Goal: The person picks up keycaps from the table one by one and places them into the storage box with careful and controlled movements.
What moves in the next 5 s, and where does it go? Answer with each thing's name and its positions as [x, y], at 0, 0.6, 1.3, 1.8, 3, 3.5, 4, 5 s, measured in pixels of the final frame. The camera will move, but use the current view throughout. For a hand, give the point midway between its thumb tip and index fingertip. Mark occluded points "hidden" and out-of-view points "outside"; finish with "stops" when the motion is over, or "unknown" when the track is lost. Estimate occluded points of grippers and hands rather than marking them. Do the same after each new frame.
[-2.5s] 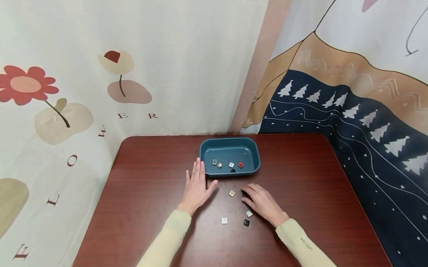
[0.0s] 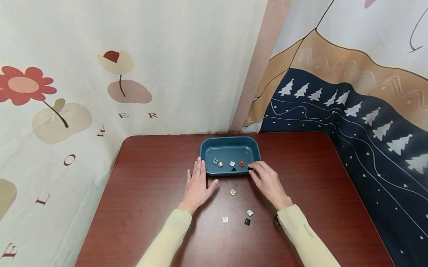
right hand: [243, 170] [242, 164] [239, 161] [236, 165] [224, 192] [224, 194] [224, 195] [227, 195]

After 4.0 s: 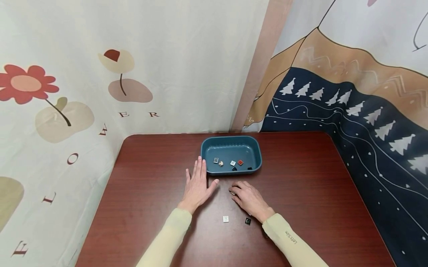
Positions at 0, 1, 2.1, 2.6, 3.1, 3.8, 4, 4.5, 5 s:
beige keycap: [233, 193] [234, 193] [246, 171] [249, 156] stops
right hand: [225, 194] [228, 194] [239, 173] [242, 157] [239, 156] [239, 158] [239, 163] [244, 175] [248, 187]

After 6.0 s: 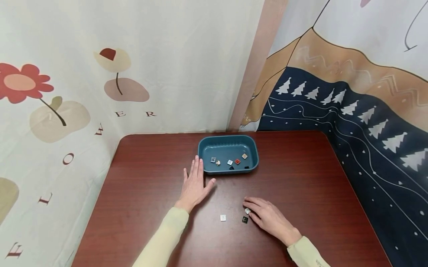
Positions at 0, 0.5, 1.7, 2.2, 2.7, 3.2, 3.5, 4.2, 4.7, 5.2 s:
white keycap: [247, 211] [247, 212] [250, 201] [254, 189] [254, 181] [252, 167] [252, 161] [249, 158] stops
right hand: [239, 210] [239, 213] [244, 202] [247, 190] [247, 182] [245, 168] [244, 162] [242, 158] stops

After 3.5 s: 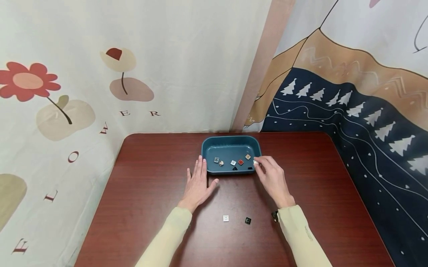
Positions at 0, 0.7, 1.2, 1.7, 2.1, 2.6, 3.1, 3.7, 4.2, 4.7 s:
right hand: [248, 162] [246, 158] [243, 157] [245, 158] [245, 158] [247, 162] [245, 174] [241, 191] [238, 203] [235, 218]

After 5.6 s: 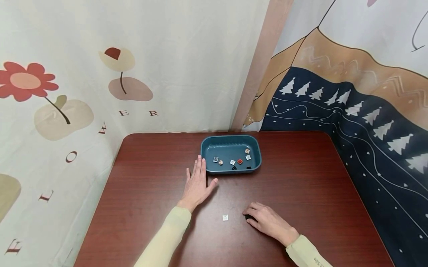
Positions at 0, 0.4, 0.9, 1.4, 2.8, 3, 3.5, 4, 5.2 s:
black keycap: [247, 217] [248, 215] [250, 205] [252, 196] [254, 162] [254, 160] [252, 159] [247, 161] [247, 161]
right hand: [239, 219] [240, 217] [243, 206] [244, 196] [246, 163] [246, 161] [245, 159] [245, 159] [249, 172]

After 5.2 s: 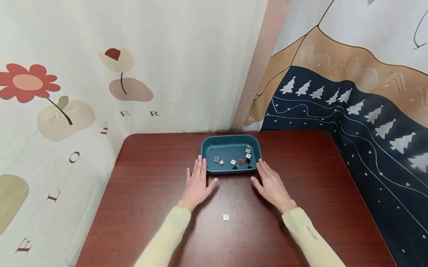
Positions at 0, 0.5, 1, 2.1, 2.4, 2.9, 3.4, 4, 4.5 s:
left hand: [204, 169] [202, 173] [209, 183] [226, 221] [224, 220] [223, 204] [218, 175] [219, 162] unknown

